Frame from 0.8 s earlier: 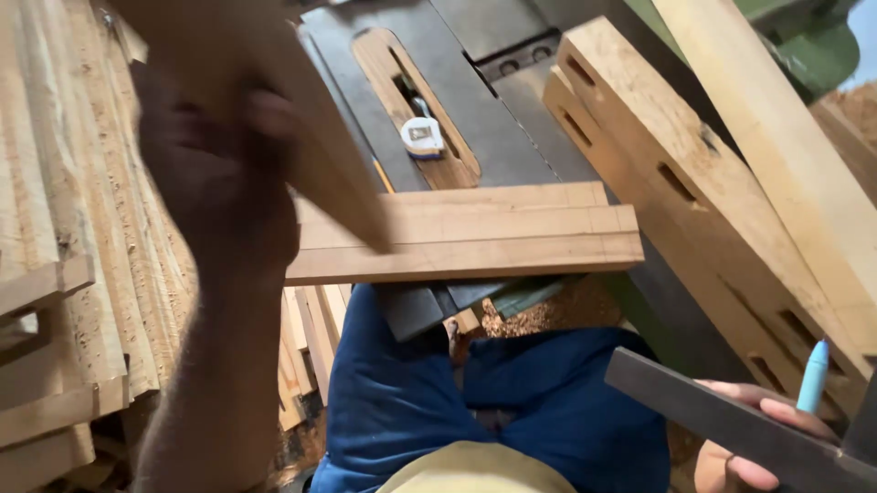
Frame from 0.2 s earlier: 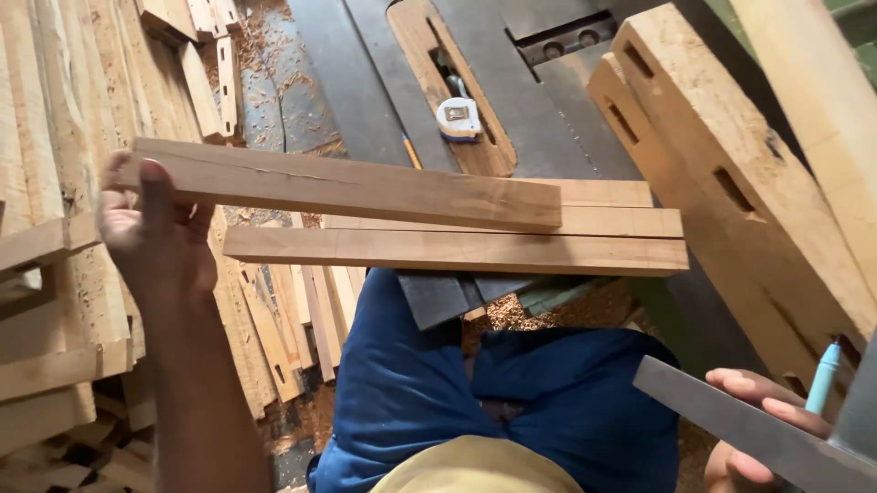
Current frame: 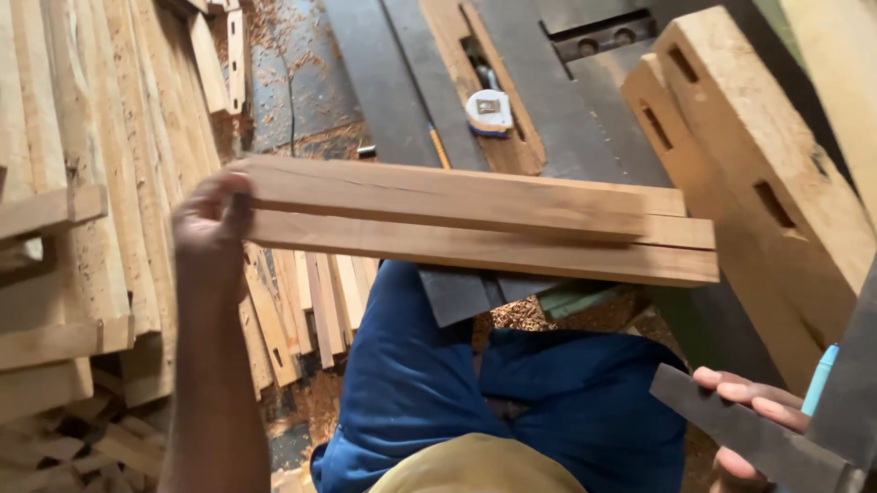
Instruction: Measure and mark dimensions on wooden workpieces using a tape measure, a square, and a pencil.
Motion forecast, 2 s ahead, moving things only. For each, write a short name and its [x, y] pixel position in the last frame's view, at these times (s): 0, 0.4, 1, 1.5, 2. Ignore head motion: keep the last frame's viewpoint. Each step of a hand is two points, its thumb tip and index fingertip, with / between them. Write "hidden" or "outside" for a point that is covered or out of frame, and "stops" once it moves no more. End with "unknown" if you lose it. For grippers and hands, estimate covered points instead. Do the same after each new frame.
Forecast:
wooden plank with a crack: [436, 199] [486, 205] stops
metal try square: [802, 449] [581, 282] [416, 227] [402, 203] [411, 196]
light blue pen: [818, 383] [617, 356] [574, 258] [576, 231] [582, 214]
left hand: [226, 179]/[232, 167] [500, 416]/[497, 360] [416, 272]/[453, 284] [491, 257]/[465, 225] [496, 251]/[474, 222]
right hand: [739, 452]/[772, 395] [571, 396]/[577, 341] [533, 296]/[536, 246] [541, 260]/[546, 226] [553, 250]/[562, 217]

